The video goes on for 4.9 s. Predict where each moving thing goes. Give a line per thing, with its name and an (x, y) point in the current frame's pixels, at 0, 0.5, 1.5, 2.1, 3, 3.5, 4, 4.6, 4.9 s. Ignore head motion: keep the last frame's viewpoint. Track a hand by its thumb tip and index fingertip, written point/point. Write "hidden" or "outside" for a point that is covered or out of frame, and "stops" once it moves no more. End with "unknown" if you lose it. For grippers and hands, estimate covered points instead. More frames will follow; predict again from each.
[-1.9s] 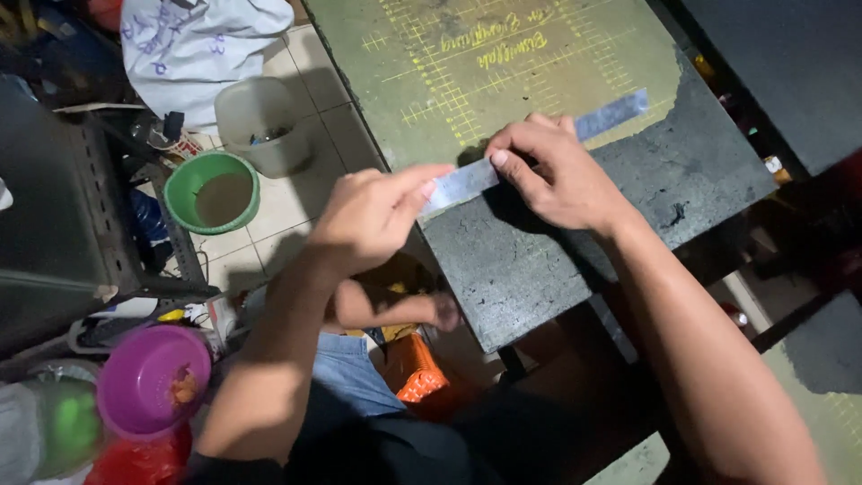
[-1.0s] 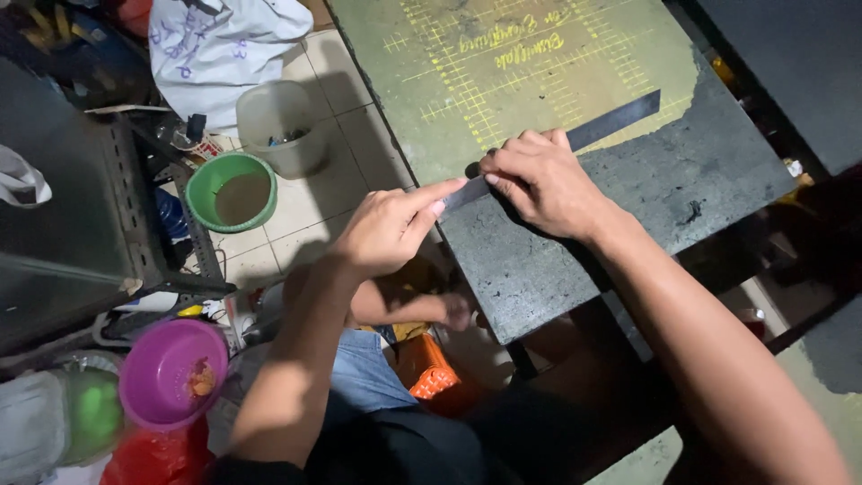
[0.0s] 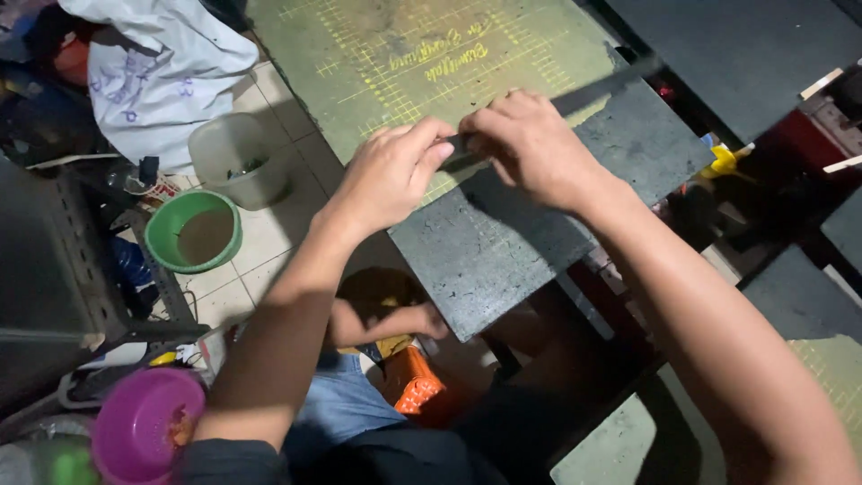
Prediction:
steel ruler: (543, 115) (581, 130) (591, 125) (593, 124) (590, 124) (585, 121) (569, 134) (510, 158) (512, 159)
left hand: (447, 147)/(450, 144) (492, 155)/(494, 157) (486, 156)/(474, 168) (484, 156)/(471, 165) (487, 151)/(475, 168) (485, 161)/(472, 165) (463, 164)/(468, 160) (428, 203)/(431, 204) (429, 207)/(433, 204)
right hand: (485, 141)/(469, 138) (528, 146)/(519, 142) (510, 155)/(514, 151) (510, 152)/(514, 147) (510, 153)/(514, 148) (520, 147)/(515, 144) (525, 151)/(514, 148) (504, 173)/(497, 168) (496, 171)/(488, 167)

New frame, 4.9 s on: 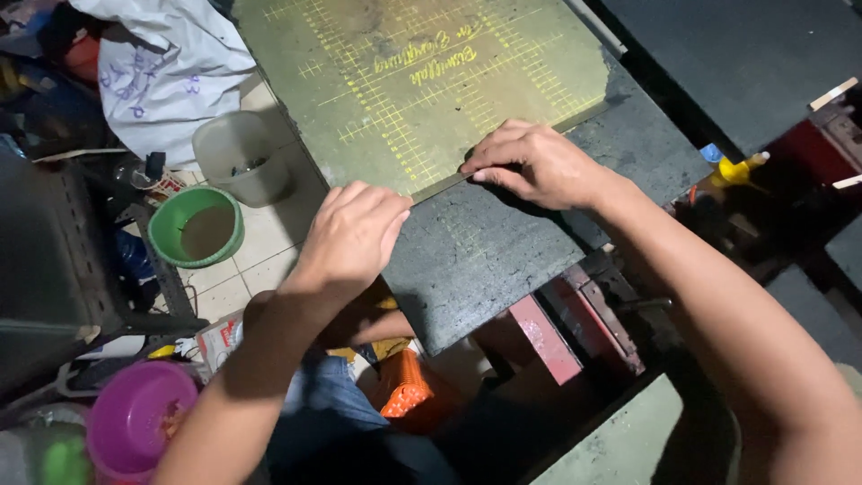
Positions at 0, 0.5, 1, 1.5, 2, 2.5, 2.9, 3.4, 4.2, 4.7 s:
steel ruler: (490, 166) (502, 159) (508, 157) (531, 118) (448, 160) (450, 157) (451, 164) (448, 170) (446, 174) (442, 174)
left hand: (403, 214)/(408, 210) (401, 210)/(408, 214) (403, 209)/(400, 217) (406, 149)/(412, 160) (343, 189)/(354, 197) (376, 200)/(388, 188) (369, 205)/(363, 213) (364, 213)/(365, 214) (360, 217)/(365, 218) (350, 217)/(364, 217)
right hand: (473, 178)/(466, 173) (471, 177)/(466, 177) (472, 179)/(467, 180) (505, 121)/(501, 125) (398, 186)/(410, 176) (429, 176)/(426, 171) (410, 189)/(410, 185) (406, 192)/(408, 192) stops

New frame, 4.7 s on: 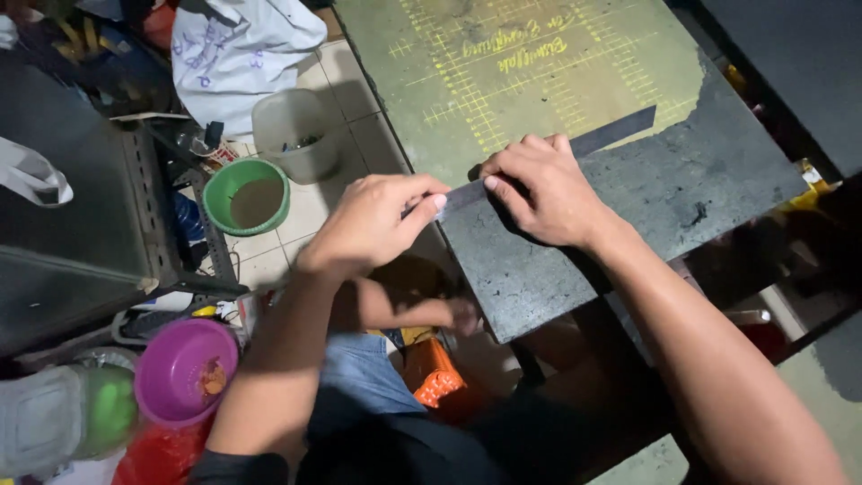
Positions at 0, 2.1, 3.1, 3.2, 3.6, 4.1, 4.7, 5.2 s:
steel ruler: (529, 164) (514, 178) (531, 172) (530, 172) (505, 176) (533, 152) (519, 162) (519, 163)
left hand: (434, 199)/(445, 200) (799, 258)/(816, 217) (366, 293)/(392, 284) (368, 289)/(395, 280) (384, 240)/(389, 234) (438, 185)/(449, 167) (421, 205)/(442, 185) (426, 209)/(443, 190)
right hand: (486, 183)/(488, 181) (481, 188)/(484, 184) (492, 185)/(496, 182) (492, 186)/(495, 182) (478, 187)/(480, 183) (501, 169)/(497, 176) (468, 188)/(463, 178) (464, 191)/(461, 183)

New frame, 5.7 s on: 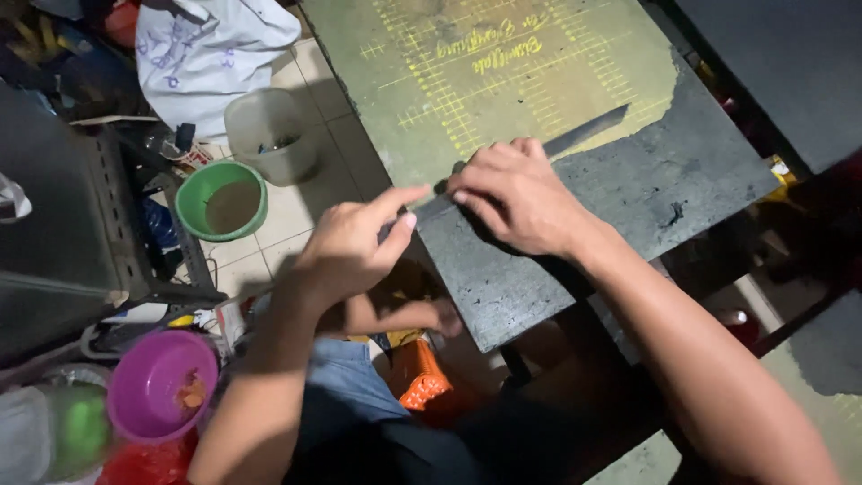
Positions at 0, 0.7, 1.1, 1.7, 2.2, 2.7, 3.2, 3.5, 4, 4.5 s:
steel ruler: (506, 172) (572, 151) (548, 150) (550, 147) (556, 143) (554, 149) (525, 158) (509, 156) (513, 156) (506, 149)
left hand: (406, 221)/(426, 199) (461, 187)/(449, 194) (459, 185)/(433, 196) (454, 193)/(430, 203) (453, 196)/(423, 204) (451, 194)/(427, 205) (426, 194)/(418, 207) (423, 202)/(408, 217) (428, 210)/(410, 221) (416, 191)/(408, 205)
right hand: (454, 200)/(458, 201) (508, 181)/(505, 178) (486, 168)/(492, 169) (482, 173)/(487, 174) (484, 174)/(488, 178) (485, 178)/(493, 183) (467, 182)/(486, 181) (455, 185)/(469, 187) (454, 190)/(465, 193) (456, 175)/(468, 175)

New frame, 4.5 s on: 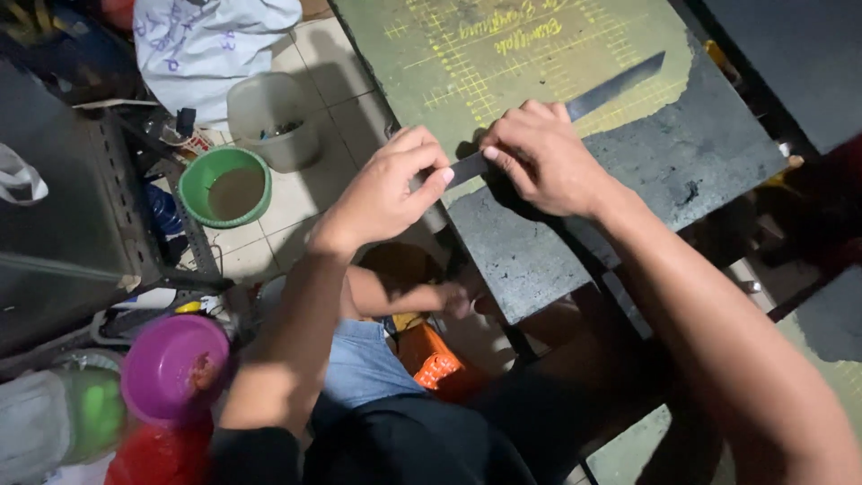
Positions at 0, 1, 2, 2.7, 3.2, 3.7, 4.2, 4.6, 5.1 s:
steel ruler: (535, 129) (558, 137) (716, 139) (707, 143) (730, 124) (731, 100) (692, 106) (708, 79) (714, 71)
left hand: (448, 171)/(439, 185) (454, 184)/(445, 193) (580, 133)/(577, 131) (578, 136)/(566, 147) (592, 99)/(576, 122) (563, 179)/(571, 154) (552, 167)/(573, 135) (555, 169)/(573, 142) (550, 174)/(572, 139)
right hand: (484, 155)/(494, 156) (494, 170)/(495, 169) (610, 134)/(600, 124) (601, 145)/(593, 134) (626, 122)/(621, 103) (616, 123)/(634, 142) (599, 130)/(617, 141) (593, 122)/(617, 132) (591, 125)/(609, 129)

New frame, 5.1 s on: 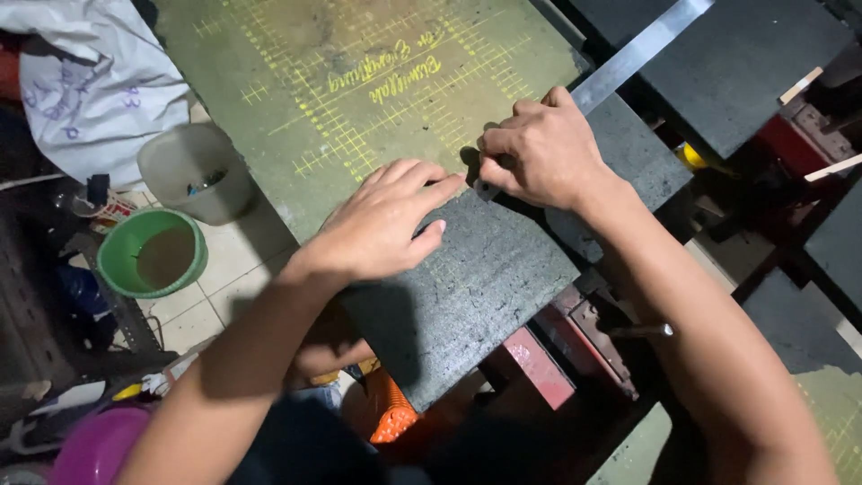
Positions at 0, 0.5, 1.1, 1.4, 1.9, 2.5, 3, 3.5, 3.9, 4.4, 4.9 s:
steel ruler: (591, 94) (586, 100) (600, 146) (588, 158) (580, 163) (588, 162) (626, 185) (612, 188) stops
left hand: (441, 225)/(461, 182) (441, 225)/(457, 193) (446, 189)/(455, 163) (471, 185)/(475, 183) (463, 181)/(464, 193) (465, 190)/(461, 201) (442, 161)/(459, 145) (475, 159)/(484, 154) (471, 165)/(471, 172) (469, 170)/(465, 172) (467, 177)/(460, 183)
right hand: (482, 162)/(503, 163) (475, 164)/(503, 168) (516, 161)/(528, 163) (504, 184)/(507, 180) (502, 186)/(499, 188) (498, 195)/(503, 200) (520, 175)/(513, 159) (496, 176)/(488, 165) (494, 178)/(492, 172) (495, 175)/(496, 170) (491, 182)/(495, 180)

